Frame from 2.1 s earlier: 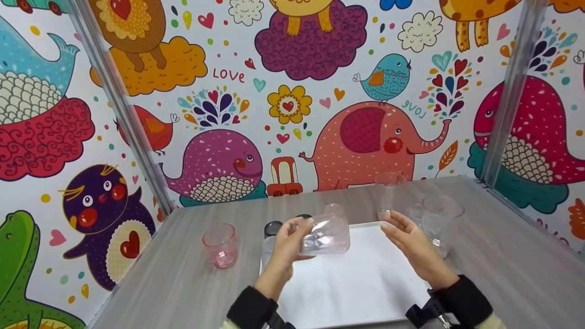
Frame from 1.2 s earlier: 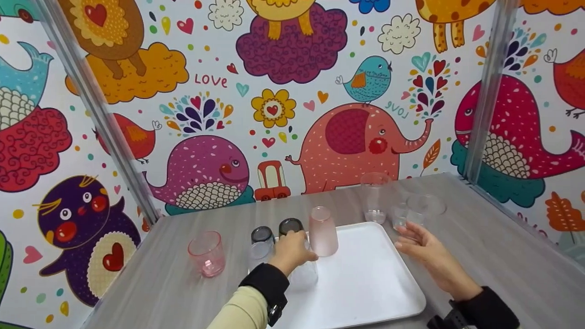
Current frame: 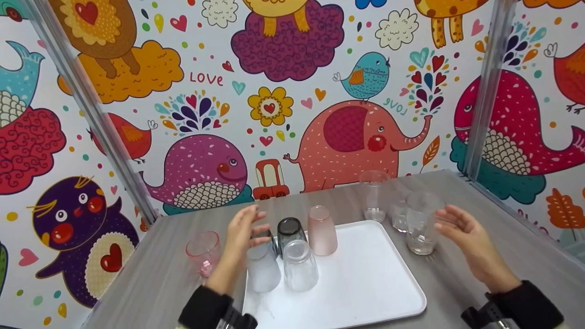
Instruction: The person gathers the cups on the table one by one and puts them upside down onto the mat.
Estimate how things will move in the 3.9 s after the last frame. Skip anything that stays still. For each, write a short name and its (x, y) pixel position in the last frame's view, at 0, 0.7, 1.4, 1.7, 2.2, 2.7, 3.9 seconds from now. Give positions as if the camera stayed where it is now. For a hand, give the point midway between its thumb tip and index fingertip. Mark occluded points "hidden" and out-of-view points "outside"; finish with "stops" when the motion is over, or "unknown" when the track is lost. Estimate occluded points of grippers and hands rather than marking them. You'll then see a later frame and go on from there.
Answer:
tall clear glass with amber base: (423, 224) (423, 224) (423, 224) (423, 224) (423, 224) (422, 224) (384, 217)
left hand: (256, 212) (248, 271) (246, 291) (248, 290) (246, 292) (246, 295) (266, 279)
right hand: (440, 217) (446, 213) (435, 209) (433, 212) (429, 212) (428, 214) (396, 203)

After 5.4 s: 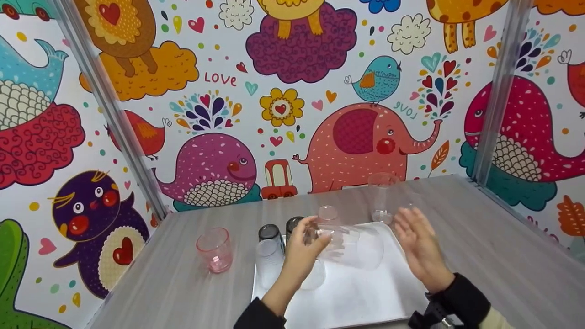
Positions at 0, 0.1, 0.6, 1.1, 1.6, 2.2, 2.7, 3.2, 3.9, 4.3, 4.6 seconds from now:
tall clear glass with amber base: (349, 247) (349, 250) (343, 255) (343, 252) (341, 252) (336, 252) stops
left hand: (324, 230) (335, 231) (353, 234) (350, 234) (348, 237) (341, 217) (225, 196) (203, 246) (209, 247) (212, 245) (211, 237)
right hand: (410, 215) (416, 214) (421, 225) (433, 239) (437, 242) (443, 245) (450, 242) (454, 247) (466, 247) (472, 248) (474, 247)

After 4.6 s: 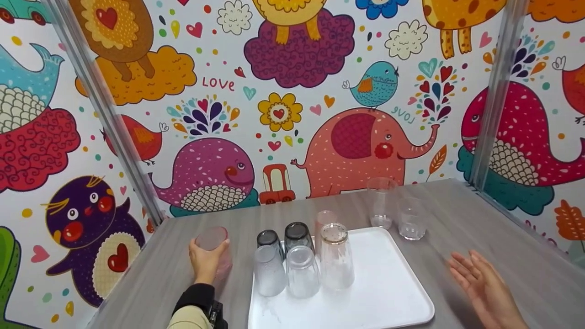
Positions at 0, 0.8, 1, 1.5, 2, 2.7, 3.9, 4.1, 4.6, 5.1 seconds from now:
short pink transparent cup: (214, 249) (257, 207) (266, 208) (285, 216) (310, 229) (343, 239) (305, 296) (284, 303) (269, 312) (268, 312)
left hand: (209, 244) (242, 209) (250, 214) (269, 222) (288, 232) (262, 234) (211, 266) (206, 268) (198, 275) (194, 279)
right hand: (473, 253) (469, 250) (466, 248) (384, 216) (322, 230) (349, 231) (303, 285) (281, 292) (264, 304) (263, 304)

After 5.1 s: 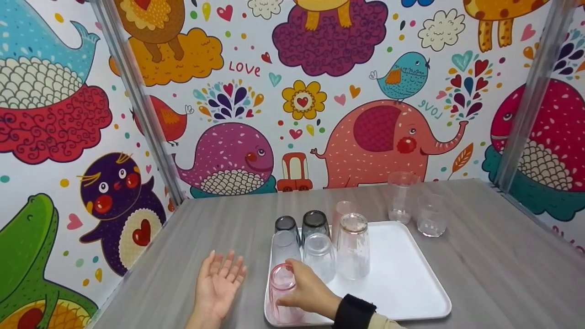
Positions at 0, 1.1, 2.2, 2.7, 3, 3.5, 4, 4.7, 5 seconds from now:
short pink transparent cup: (285, 293) (299, 277) stops
short clear faceted cup: (431, 217) (431, 217) (437, 214) (440, 200) (437, 192) (416, 208) (376, 240) (346, 267) (336, 286)
right hand: (280, 286) (449, 211) (434, 212) (437, 195) (437, 185) (423, 204) (384, 231) (432, 236) (429, 244)

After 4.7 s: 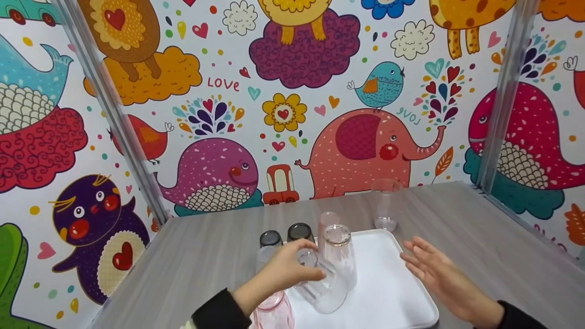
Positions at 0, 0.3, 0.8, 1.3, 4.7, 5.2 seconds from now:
short clear faceted cup: (320, 282) (313, 302) (312, 306) (313, 308) (312, 298) (312, 298)
left hand: (323, 268) (324, 292) (325, 302) (322, 299) unknown
right hand: (414, 243) (412, 251) (417, 253) (420, 252) (390, 184) (390, 194)

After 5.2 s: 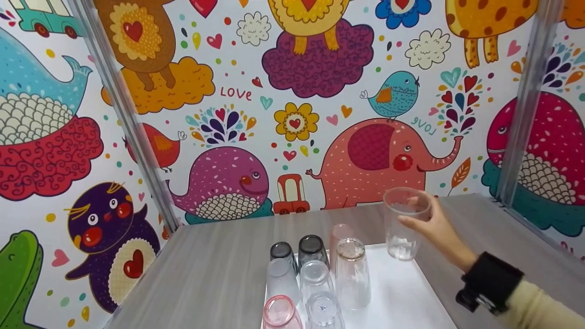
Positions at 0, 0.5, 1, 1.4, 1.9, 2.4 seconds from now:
tall clear tumbler: (405, 224) (401, 261) (379, 278) (365, 266) (368, 290) (367, 309)
right hand: (407, 208) (413, 233) (402, 248) (423, 241) (470, 246) (487, 255)

